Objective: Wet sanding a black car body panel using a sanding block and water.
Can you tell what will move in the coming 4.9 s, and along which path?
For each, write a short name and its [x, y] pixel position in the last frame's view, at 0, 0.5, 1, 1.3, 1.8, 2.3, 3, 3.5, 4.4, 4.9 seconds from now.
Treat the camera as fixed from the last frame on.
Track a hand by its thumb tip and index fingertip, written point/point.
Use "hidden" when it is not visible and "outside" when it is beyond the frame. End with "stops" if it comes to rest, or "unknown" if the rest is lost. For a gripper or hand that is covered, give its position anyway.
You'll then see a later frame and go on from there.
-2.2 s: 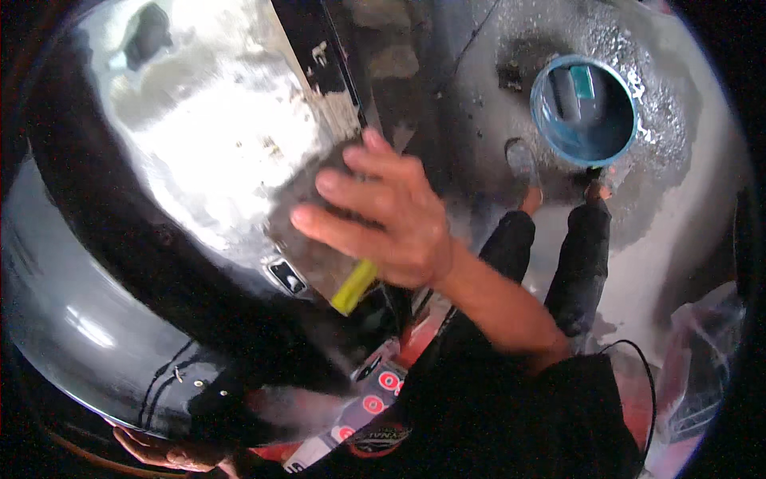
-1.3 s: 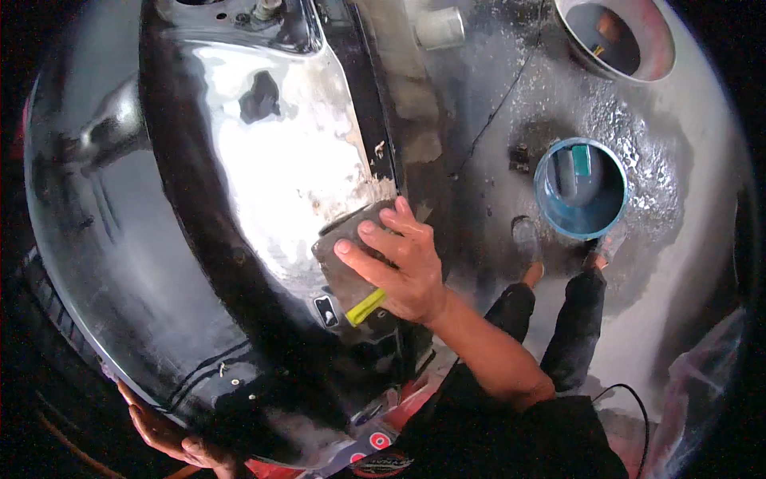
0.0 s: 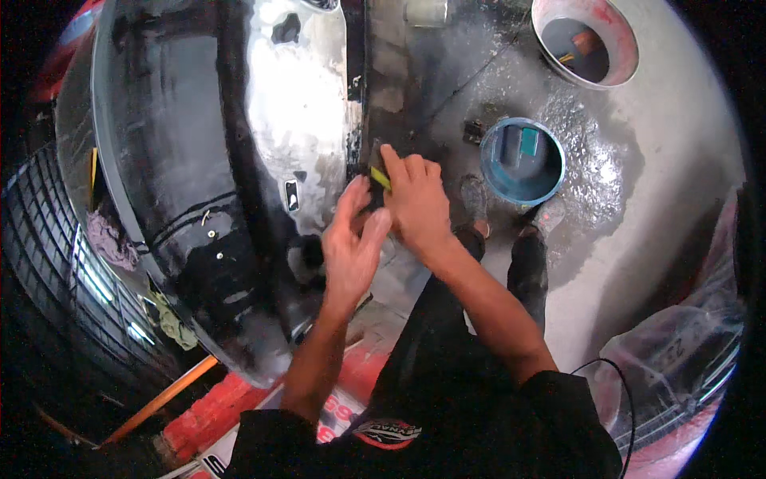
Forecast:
yellow sanding block wrapped in dark sandpaper: [379, 174] [358, 147] [349, 151] [351, 131] [353, 131] [354, 126] [359, 141] [360, 135] [362, 145] [357, 140]
left hand: [379, 214]/[356, 181] [359, 149]/[359, 140] [342, 152]/[354, 149] [344, 137]/[359, 142] [343, 136]/[360, 145] [343, 136]/[360, 144] [347, 140]/[360, 141] [352, 137]/[362, 142] [350, 148]/[353, 140] [343, 147]/[353, 139]
right hand: [389, 190]/[388, 150] [360, 170]/[364, 130] [353, 166]/[355, 128] [354, 160]/[356, 120] [356, 154]/[355, 112] [357, 151]/[353, 109] [354, 151]/[357, 114] [358, 154]/[355, 115] [360, 163]/[354, 122] [356, 155]/[352, 115]

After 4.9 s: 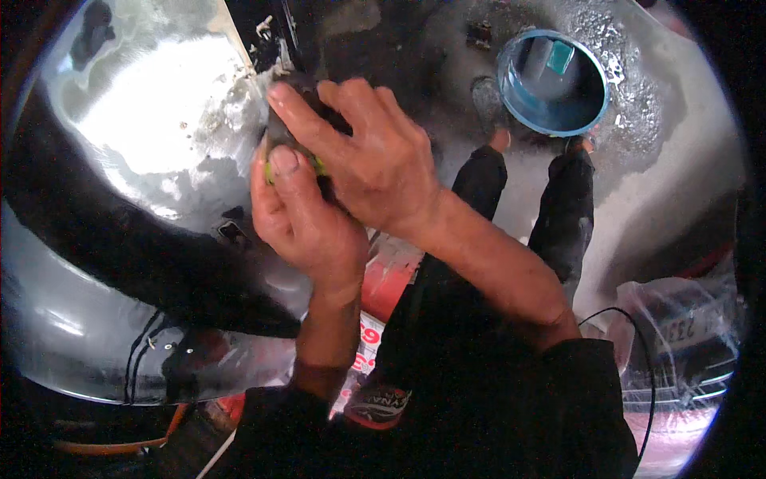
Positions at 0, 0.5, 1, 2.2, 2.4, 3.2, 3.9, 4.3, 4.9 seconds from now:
yellow sanding block wrapped in dark sandpaper: [299, 129] [296, 119] [289, 119] [284, 93] [295, 119] [289, 106] [300, 110] [305, 97] [306, 147]
left hand: [278, 155]/[296, 125] [271, 145]/[303, 144] [270, 141]/[305, 139] [265, 122]/[292, 102] [269, 124]/[298, 96] [271, 124]/[300, 112] [287, 111]/[301, 85] [296, 115]/[299, 81] [285, 174]/[273, 136]
right hand: [307, 150]/[276, 94] [305, 154]/[278, 97] [293, 137]/[270, 80] [288, 125]/[266, 65] [292, 131]/[269, 75] [295, 124]/[270, 66] [299, 116]/[279, 65] [303, 122]/[277, 65] [303, 165]/[269, 120]

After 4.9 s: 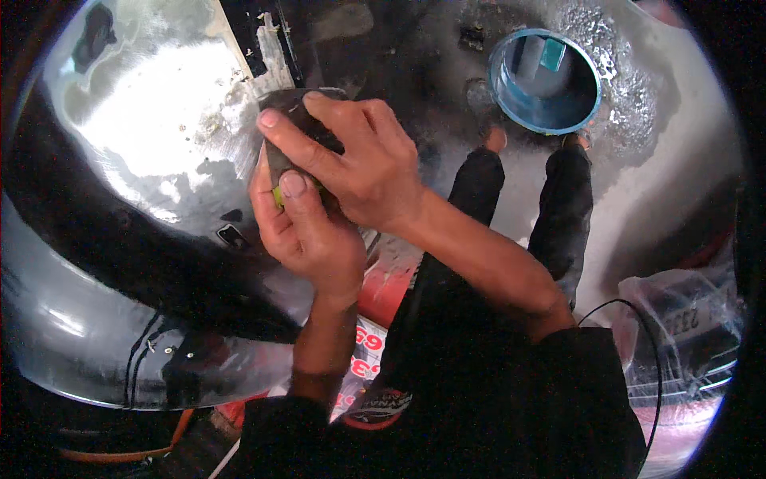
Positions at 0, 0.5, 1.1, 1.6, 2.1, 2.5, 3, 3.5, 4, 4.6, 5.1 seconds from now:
yellow sanding block wrapped in dark sandpaper: [302, 146] [294, 128] [297, 142] [288, 117] [274, 96] [281, 123] [290, 140] [286, 116] [279, 96] [270, 119] [270, 108]
left hand: [282, 173]/[269, 137] [276, 153]/[279, 119] [273, 136]/[272, 100] [272, 125]/[266, 87] [267, 121]/[266, 79] [263, 137]/[258, 98] [274, 161]/[264, 121] [272, 136]/[263, 98] [262, 128]/[256, 91] [267, 123]/[255, 84] [257, 131]/[248, 90]
right hand: [298, 164]/[265, 120] [296, 149]/[266, 97] [284, 153]/[265, 102] [286, 119]/[252, 76] [271, 117]/[250, 67] [282, 140]/[253, 86] [290, 155]/[252, 97] [290, 145]/[257, 96] [286, 139]/[254, 92] [280, 132]/[248, 84] [273, 132]/[242, 82]

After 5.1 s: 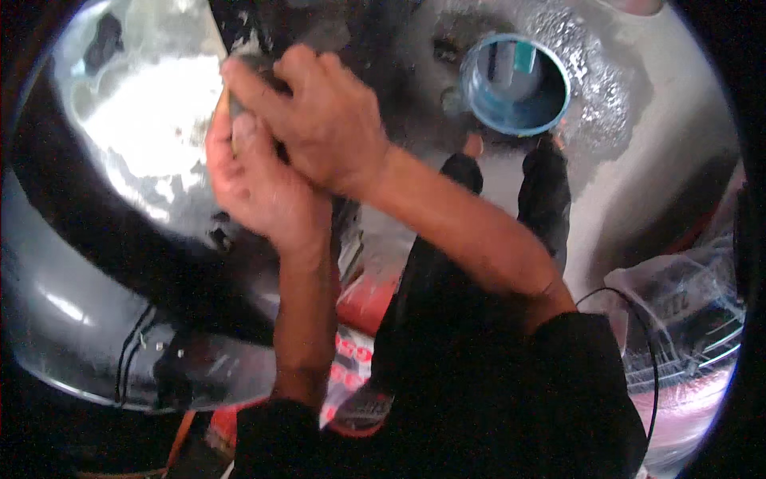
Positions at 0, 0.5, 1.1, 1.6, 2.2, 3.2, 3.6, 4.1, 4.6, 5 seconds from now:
yellow sanding block wrapped in dark sandpaper: [254, 102] [248, 106] [272, 116] [277, 132] [250, 86] [258, 115] [254, 94] [257, 43] [251, 55] [257, 71]
left hand: [242, 121]/[235, 87] [235, 116]/[230, 83] [254, 125]/[258, 92] [254, 148]/[282, 135] [242, 121]/[271, 112] [227, 99]/[258, 115] [242, 107]/[260, 77] [244, 79]/[269, 57] [240, 78]/[260, 55] [245, 89]/[256, 61]
right hand: [256, 124]/[230, 78] [249, 128]/[227, 82] [271, 129]/[246, 82] [272, 143]/[249, 93] [261, 119]/[233, 67] [258, 120]/[236, 71] [264, 110]/[235, 58] [264, 89]/[247, 43] [263, 85]/[240, 39] [263, 94]/[241, 47]

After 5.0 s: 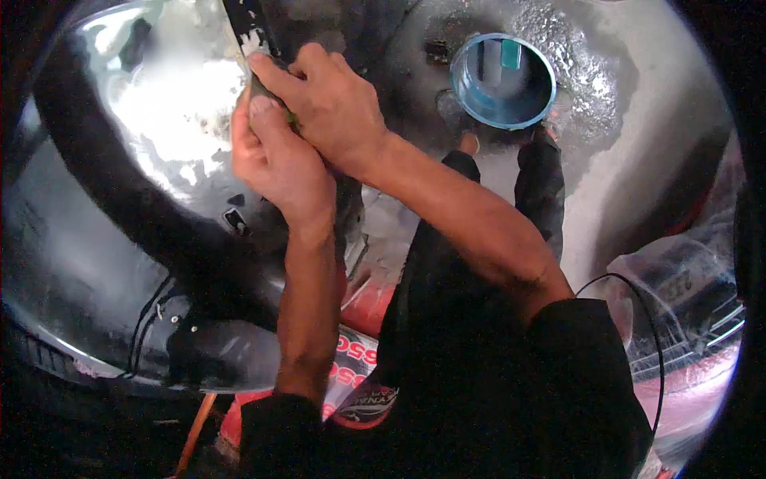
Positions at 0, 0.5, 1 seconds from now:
yellow sanding block wrapped in dark sandpaper: [270, 91] [272, 79] [262, 76]
left hand: [262, 107]/[268, 82] [261, 88]/[265, 67] [253, 101]/[257, 77]
right hand: [276, 111]/[255, 71] [276, 96]/[256, 53] [267, 107]/[247, 66]

